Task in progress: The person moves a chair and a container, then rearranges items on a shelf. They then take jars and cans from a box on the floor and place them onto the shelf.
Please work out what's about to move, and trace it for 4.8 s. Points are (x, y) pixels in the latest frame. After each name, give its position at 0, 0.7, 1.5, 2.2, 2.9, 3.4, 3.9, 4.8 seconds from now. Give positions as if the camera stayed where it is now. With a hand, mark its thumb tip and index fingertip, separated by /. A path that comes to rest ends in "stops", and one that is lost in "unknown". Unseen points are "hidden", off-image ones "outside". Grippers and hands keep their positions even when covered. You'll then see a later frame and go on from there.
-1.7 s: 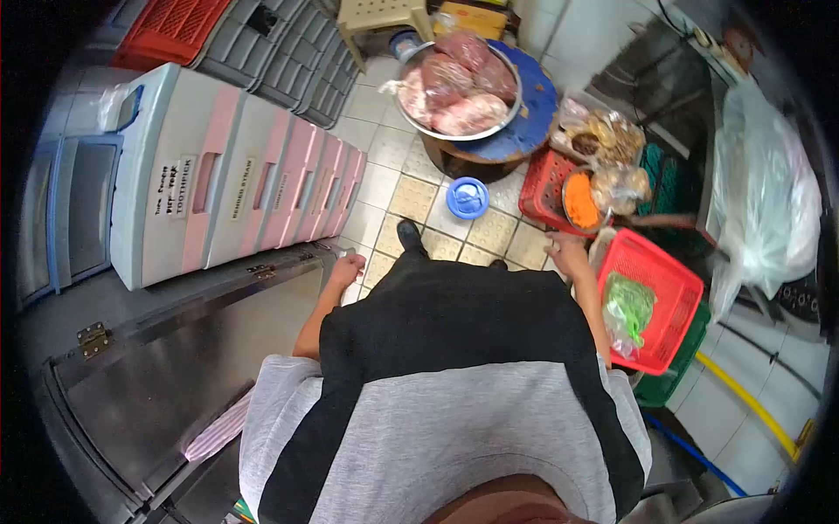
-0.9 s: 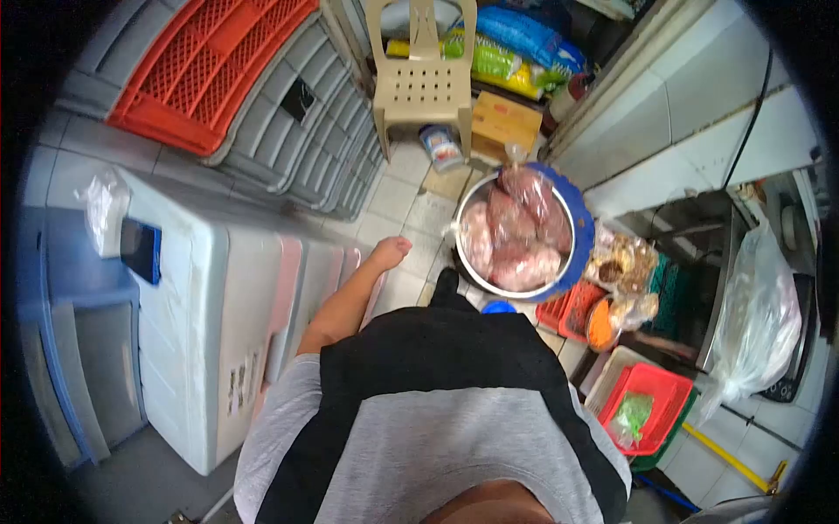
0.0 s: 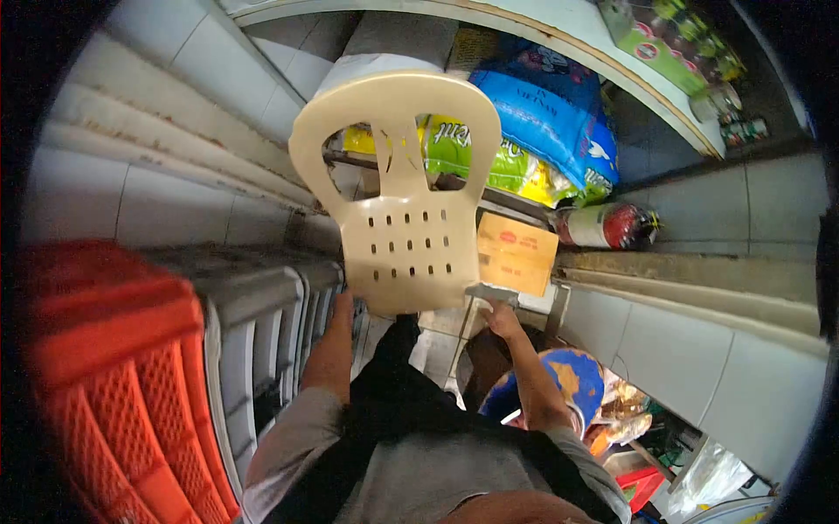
beige plastic chair: (406, 223) (409, 183) (381, 57) (389, 48) (372, 35) (380, 43) stops
translucent tub with blue lid: (435, 252) (435, 252) (435, 252) (435, 252) (435, 252) (435, 252) (440, 251) (555, 223)
left hand: (352, 279)/(352, 287) (339, 225)/(351, 230) (296, 45)/(295, 60) (297, 55)/(295, 73) (292, 85)/(277, 82) (357, 143)/(348, 131) (396, 288)/(388, 275) (395, 287)/(397, 281)
right hand: (480, 311)/(488, 298) (482, 203)/(476, 207) (481, 68)/(495, 56) (481, 60)/(484, 57) (446, 106)/(474, 82) (491, 149)/(487, 148) (442, 222)/(452, 206) (596, 242)/(614, 202)

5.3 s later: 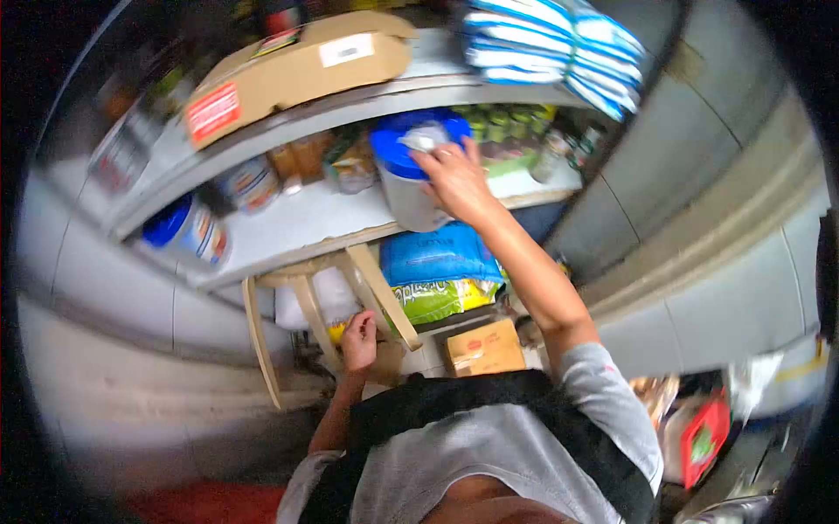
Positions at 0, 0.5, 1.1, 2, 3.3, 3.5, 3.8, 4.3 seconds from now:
translucent tub with blue lid: (419, 168) (418, 146) (414, 153) stops
mayonnaise tub with blue lid: (187, 232) (187, 232) (187, 232) (187, 232) (187, 232) (195, 226) (240, 213) (284, 177)
left hand: (372, 320)/(371, 314) (391, 300)/(390, 288) (259, 152)/(229, 105) (217, 75)/(210, 80) (161, 212)/(150, 228) (157, 218)/(149, 243) (192, 206)/(191, 207) (230, 173)/(230, 180)
right hand: (428, 185)/(416, 156) (425, 179)/(413, 150) (537, 343)/(534, 327) (576, 153)/(575, 111) unknown

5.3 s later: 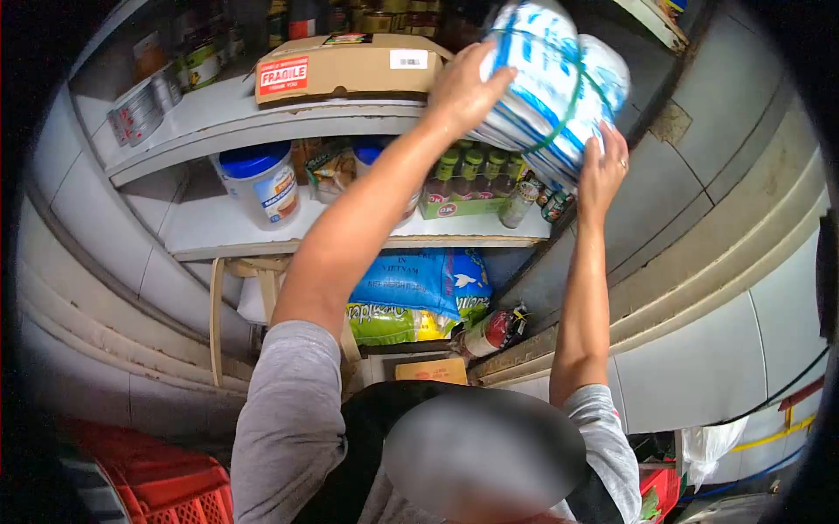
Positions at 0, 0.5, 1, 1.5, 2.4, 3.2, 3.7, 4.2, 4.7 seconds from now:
blue and white bundle of plastic bags: (553, 89) (532, 165) (305, 271) (176, 242) (168, 213) (161, 191) stops
silver can with red characters: (138, 114) (138, 114) (138, 114) (138, 114) (138, 114) (138, 114) (148, 103) (204, 65) (204, 65)
orange and white can: (149, 55) (149, 55) (149, 55) (149, 55) (149, 55) (149, 55) (149, 55) (149, 46) (198, 23)
left hand: (517, 76)/(490, 42) (493, 254)/(436, 173) (264, 358)/(227, 316) (141, 260)/(129, 254) (180, 215)/(147, 206) (128, 204)/(113, 201) (156, 91)/(131, 85) (161, 38)/(140, 38) (210, 17)/(207, 4)
right hand: (587, 140)/(598, 126) (599, 230)/(593, 209) (373, 283)/(381, 252) (228, 218)/(227, 219) (215, 194)/(228, 186) (249, 173)/(237, 160) (329, 99)/(329, 96) (330, 95)/(337, 97) (333, 96)/(339, 99)

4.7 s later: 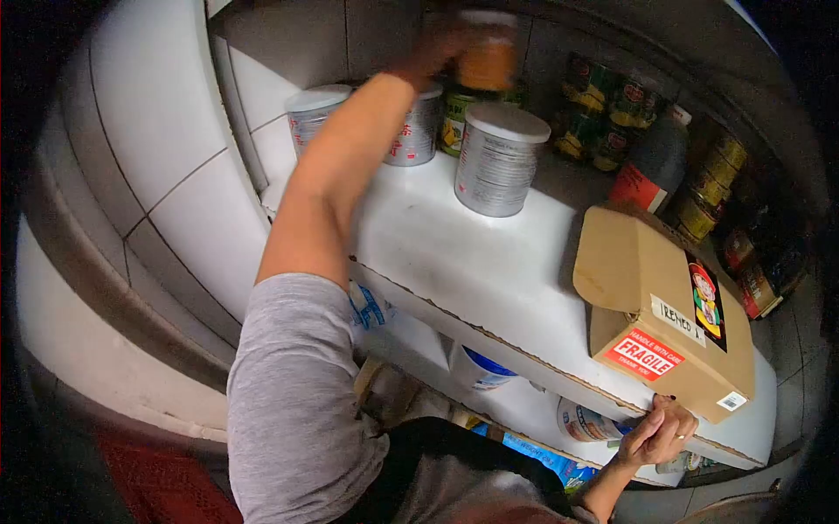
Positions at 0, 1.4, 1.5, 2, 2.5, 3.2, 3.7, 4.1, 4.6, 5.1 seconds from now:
silver can with red characters: (416, 127) (416, 127) (416, 127) (416, 127) (416, 127) (416, 127) (416, 127) (416, 127) (425, 156) (397, 108)
silver can with red characters: (315, 118) (315, 118) (315, 118) (315, 118) (329, 129) (424, 41) (396, 52) stops
orange and white can: (486, 52) (568, 162) stops
orange and white can: hidden (398, 109) (406, 111) (419, 110) (420, 108) (420, 108) (420, 109) (383, 123) (349, 121) (349, 121)
left hand: (507, 54)/(495, 24) (399, 98)/(396, 80) (405, 98)/(403, 77) (427, 86)/(446, 52) (348, 116)/(300, 92) (451, 14)/outside (430, 74)/(423, 60) (382, 88)/(371, 81) (466, 151)/(435, 122) (409, 98)/(418, 72)

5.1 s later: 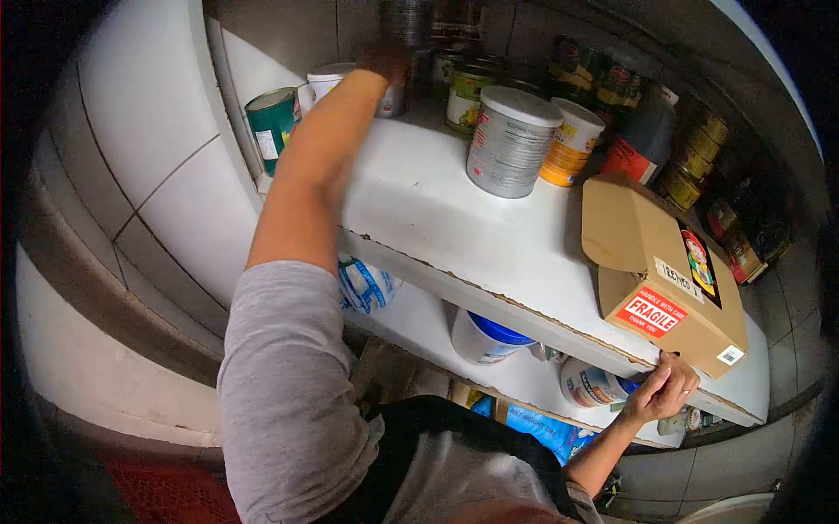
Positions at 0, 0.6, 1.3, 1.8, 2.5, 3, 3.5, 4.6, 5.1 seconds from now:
silver can with red characters: (511, 141) (513, 149) (382, 30) (383, 37) stops
orange and white can: (569, 143) (569, 143) (569, 143) (572, 156) (335, 47) (342, 38) (340, 44) stops
teal fruit can: (274, 128) (274, 128) (274, 128) (274, 128) (274, 128) (274, 128) (290, 138) (503, 144) (522, 145)
lime green bamboo shoot can: (469, 96) (469, 96) (469, 96) (469, 96) (469, 96) (469, 96) (469, 96) hidden (461, 113)
left hand: (399, 79)/(407, 54) (549, 148)/(511, 84) (390, 17)/outside (597, 164)/(597, 113) (349, 11)/outside (347, 76)/(375, 34) (294, 120)/(278, 101) (496, 110)/(489, 102) (484, 101)/(501, 81)

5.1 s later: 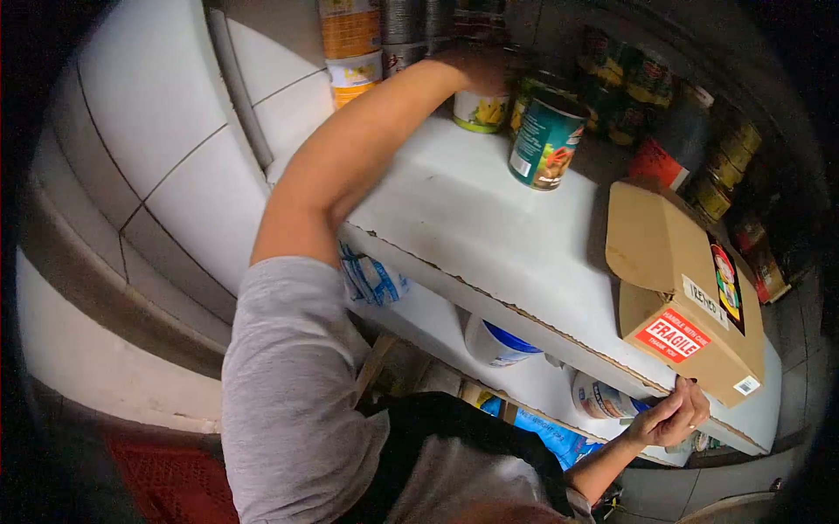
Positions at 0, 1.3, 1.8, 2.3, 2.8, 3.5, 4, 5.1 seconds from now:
orange and white can: (350, 26) (350, 26) (350, 26) (382, 27) (452, 25) (452, 25) (452, 25) hidden
orange and white can: (355, 77) hidden (360, 90) (376, 94) (444, 72) (444, 72) (444, 72) hidden
lime green bamboo shoot can: (481, 102) (304, 113) (304, 113) (304, 113) (315, 117) (361, 93) stops
lime green bamboo shoot can: (527, 100) (448, 117) (436, 110) (436, 110) (436, 110) (438, 121) (327, 117) (322, 119)
lime green bamboo shoot can: hidden (508, 77) (508, 77) (508, 77) (508, 77) (508, 77) (508, 77) (445, 93)
left hand: (508, 90)/(526, 70) (482, 84)/(470, 79) (361, 56)/(340, 44) (375, 77)/(358, 67) (351, 60)/(337, 48) (467, 112)/(442, 79) (365, 83)/(345, 62) (461, 98)/(418, 78)

